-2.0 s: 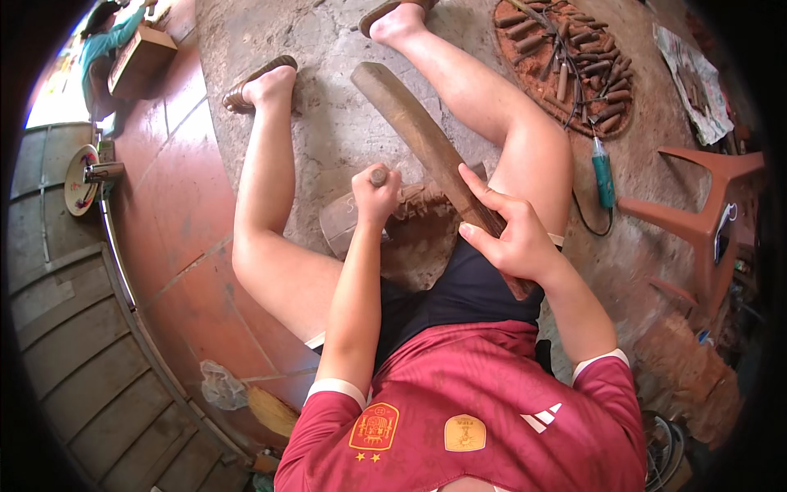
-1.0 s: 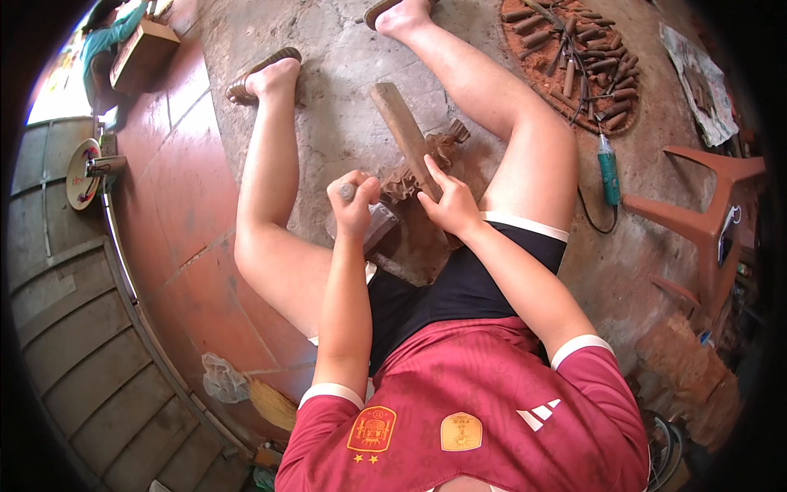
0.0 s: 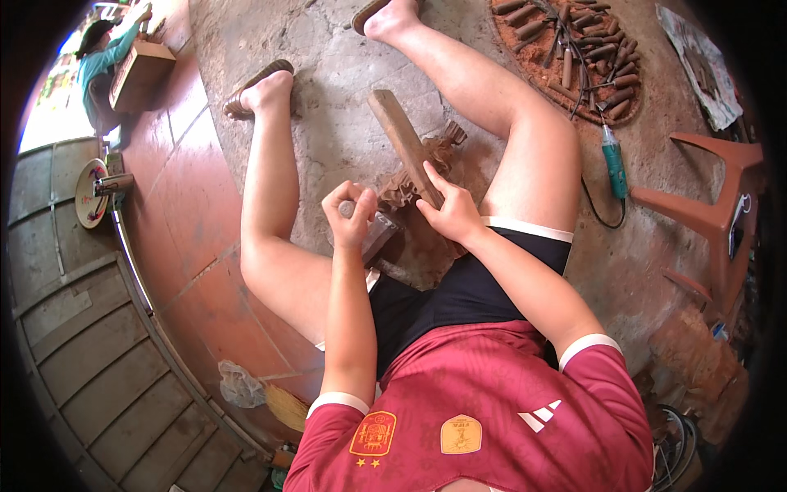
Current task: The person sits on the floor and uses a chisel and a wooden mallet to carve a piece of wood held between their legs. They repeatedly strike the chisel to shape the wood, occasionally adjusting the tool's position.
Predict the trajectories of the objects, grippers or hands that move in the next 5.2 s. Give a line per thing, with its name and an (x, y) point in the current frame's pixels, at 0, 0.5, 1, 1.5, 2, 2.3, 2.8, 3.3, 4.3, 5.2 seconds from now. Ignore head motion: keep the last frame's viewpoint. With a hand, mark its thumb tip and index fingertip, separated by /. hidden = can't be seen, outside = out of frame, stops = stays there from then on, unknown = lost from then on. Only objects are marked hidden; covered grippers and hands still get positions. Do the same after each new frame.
flat wooden mallet: (411, 153) (412, 154) (402, 153) (398, 149) (395, 149) (406, 139) (414, 144) (425, 153) (449, 165) (444, 180)
wooden-handled chisel: (348, 209) (361, 187) (339, 205) (338, 193) (335, 194) (344, 178) (359, 179) (355, 194) (348, 186) (352, 178)
wood carving with block base: (397, 193) (398, 191) (396, 194) (384, 198) (387, 197) (394, 182) (395, 179) (390, 180) (380, 191) (380, 191)
left hand: (367, 188)/(358, 208) (378, 184)/(373, 181) (347, 197)/(331, 194) (350, 185)/(334, 189) (346, 188)/(330, 186) (354, 173)/(341, 170) (373, 171)/(366, 164) (368, 174)/(369, 188) (370, 173)/(360, 190) (370, 164)/(367, 177)
right hand: (421, 203)/(428, 159) (422, 203)/(428, 159) (406, 211)/(434, 153) (405, 200)/(430, 145) (405, 206)/(428, 148) (407, 196)/(439, 143) (419, 187)/(437, 152) (423, 183)/(430, 158) (457, 226)/(461, 184) (458, 239)/(461, 194)

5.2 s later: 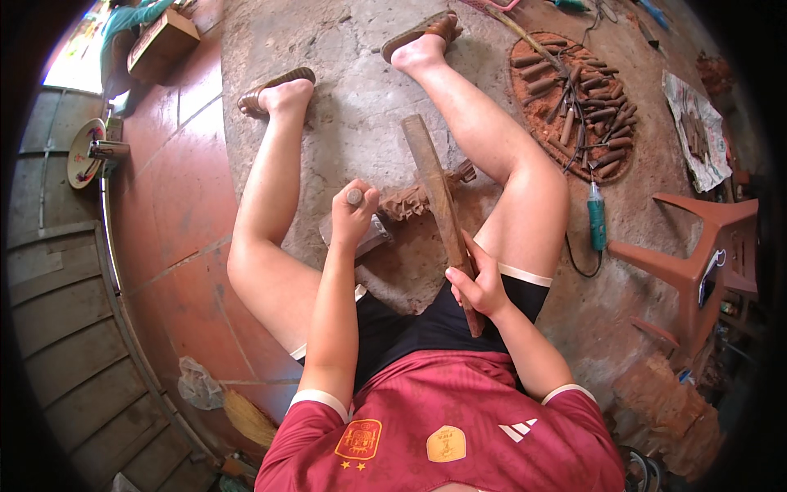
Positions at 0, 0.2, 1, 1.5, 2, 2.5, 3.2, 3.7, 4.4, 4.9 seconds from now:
flat wooden mallet: (444, 215) (444, 212) (408, 214) (393, 208) (377, 195) (384, 175) (391, 170) (390, 168) (391, 167) (409, 172)
wooden-handled chisel: (355, 198) (356, 201) (369, 204) (367, 196) (365, 189) (364, 182) (371, 179) (365, 177) (366, 174) (367, 165)
left hand: (376, 188)/(369, 201) (376, 190)/(369, 205) (385, 196)/(383, 195) (394, 192)/(390, 186) (388, 181)/(384, 179) (385, 177)/(384, 171) (383, 171)/(384, 169) (383, 169)/(384, 166) (385, 166)/(386, 164) (382, 162)/(383, 164)
right hand: (450, 271)/(456, 231) (450, 272)/(457, 230) (440, 289)/(447, 225) (435, 276)/(421, 221) (426, 260)/(410, 208) (426, 241)/(411, 186) (429, 234)/(417, 181) (426, 234)/(414, 180) (428, 236)/(416, 184) (429, 226)/(421, 174)

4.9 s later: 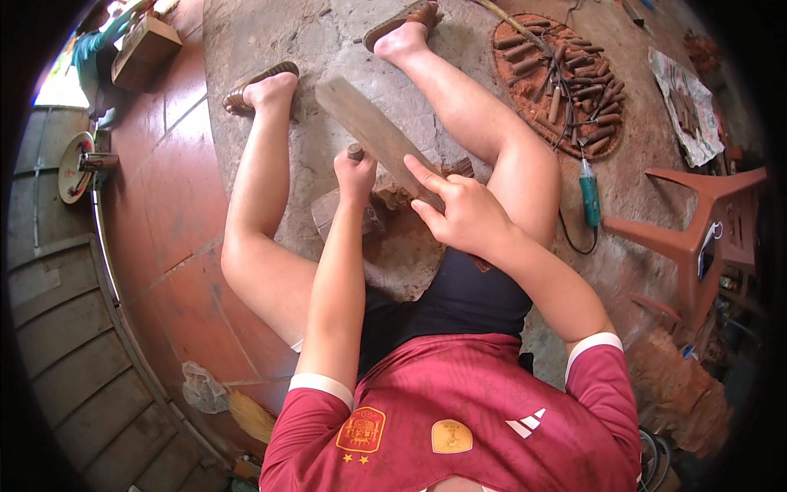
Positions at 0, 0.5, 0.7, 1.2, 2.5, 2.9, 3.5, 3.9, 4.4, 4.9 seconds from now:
flat wooden mallet: (397, 155) (401, 159) (391, 142) (385, 130) (398, 160) (407, 144) (415, 161) (399, 160) stops
wooden-handled chisel: (355, 154) (358, 152) (357, 151) (355, 150) (365, 155) (371, 150) (362, 157) (342, 163) (350, 170) (365, 172)
left hand: (370, 149)/(372, 152) (372, 148)/(371, 158) (371, 148)/(370, 157) (369, 147)/(370, 154) (377, 147)/(378, 145) (382, 147)/(378, 155) (375, 150)/(370, 163) (352, 151)/(352, 166) (364, 153)/(363, 173) (380, 158)/(372, 180)
right hand: (420, 208)/(409, 157) (419, 192)/(404, 144) (414, 188)/(400, 140) (410, 189)/(397, 141) (419, 198)/(406, 151) (427, 191)/(420, 140) (412, 202)/(433, 162) (406, 204)/(418, 162) (406, 208)/(417, 166) (409, 209)/(419, 168)

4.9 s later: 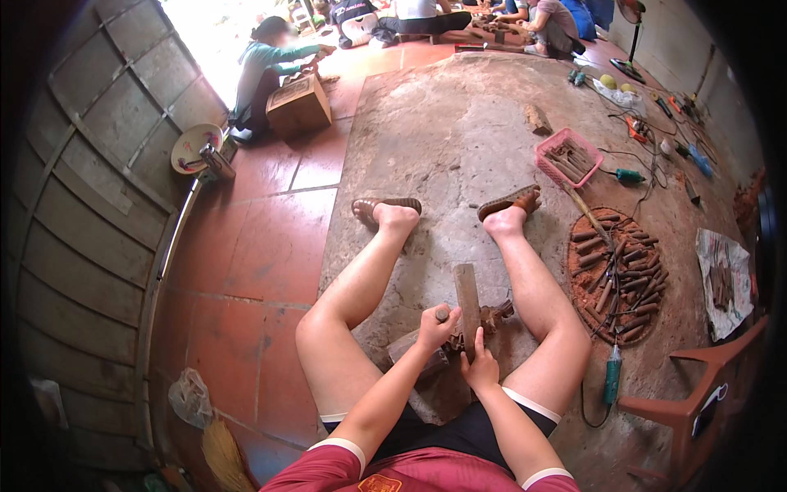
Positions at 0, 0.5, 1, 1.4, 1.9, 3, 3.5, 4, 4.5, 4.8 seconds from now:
flat wooden mallet: (470, 314) (469, 310) (468, 307) (468, 308) (469, 309) (466, 312) (462, 313) (461, 315) (478, 319) (452, 326)
wooden-handled chisel: (443, 315) (454, 332) (452, 326) (448, 316) (445, 329) (430, 304) (432, 324) (423, 318) (420, 317) hidden
left hand: (458, 308)/(445, 323) (470, 325)/(460, 336) (467, 317)/(456, 330) (463, 308)/(451, 321) (461, 320)/(451, 332) (439, 304)/(439, 304) (447, 324)/(439, 320) (441, 312)/(434, 319) (439, 313)/(432, 319) (448, 325)/(436, 330)
right hand: (462, 357)/(483, 326) (463, 356)/(483, 326) (461, 352)/(482, 323) (461, 353)/(481, 322) (462, 352)/(482, 322) (459, 351)/(479, 321) (457, 351)/(477, 319) (457, 354)/(475, 323) (474, 360)/(491, 324) (468, 385)/(476, 343)

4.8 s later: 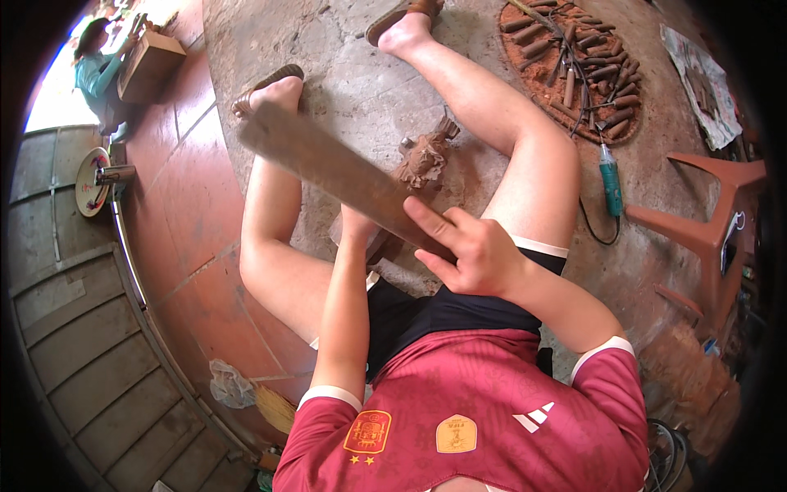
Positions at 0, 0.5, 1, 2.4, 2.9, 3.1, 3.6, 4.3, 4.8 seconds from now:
flat wooden mallet: (369, 191) (382, 219) (416, 221) (426, 178) (404, 163) (403, 161) (406, 162) (404, 162) (393, 162)
wooden-handled chisel: hidden hidden hidden (374, 196) (372, 192) (358, 163) (319, 195) (353, 191) (348, 186)
wood carving with block base: (406, 182) (406, 182) (406, 182) (406, 182) (400, 192) (393, 191) (396, 194) (398, 192) (387, 215)
left hand: (385, 179)/(374, 191) (396, 183)/(381, 196) (409, 193)/(400, 194) (391, 180)/(383, 194) (390, 169)/(383, 187) (380, 149)/(373, 166) (332, 169)/(333, 178) (375, 174)/(368, 182) (367, 170)/(364, 182)
right hand: (429, 254)/(409, 200) (439, 280)/(421, 237) (468, 287)/(453, 251) (438, 221)/(439, 176) (425, 211)/(414, 175) (426, 211)/(415, 175) (425, 212)/(415, 176) (423, 213)/(413, 177) (424, 218)/(413, 169)

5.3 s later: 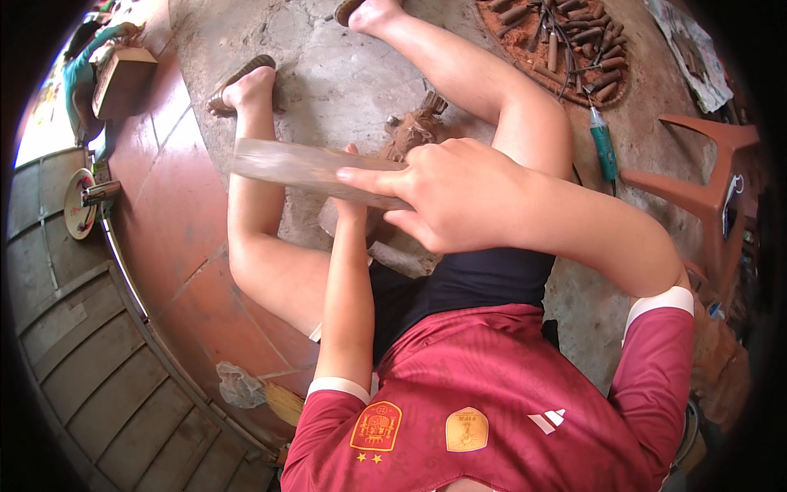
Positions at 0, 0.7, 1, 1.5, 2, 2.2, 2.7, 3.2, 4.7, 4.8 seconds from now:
flat wooden mallet: (350, 177) (342, 142) (337, 152) (364, 162) (358, 145) (376, 157) (366, 141) (393, 162) (397, 123) (396, 122)
wooden-handled chisel: (334, 166) (335, 161) (337, 160) (339, 157) (342, 155) (342, 155) (343, 152) (345, 151) (366, 162) (366, 165)
left hand: (352, 150)/(351, 151) (353, 144)/(350, 140) (351, 144)/(353, 144) (351, 141)/(353, 140) (360, 139)/(354, 136) (359, 139)/(354, 135) (361, 140)/(356, 136) (360, 138)/(357, 134) (388, 155)/(379, 166) (388, 159)/(378, 169)
right hand: (399, 218)/(341, 175) (381, 184)/(337, 136) (387, 195)/(341, 152) (397, 194)/(358, 155) (401, 192)/(361, 146) (411, 195)/(371, 151) (423, 213)/(385, 156) (419, 204)/(383, 158) (408, 171)/(418, 130) (407, 172)/(418, 130)

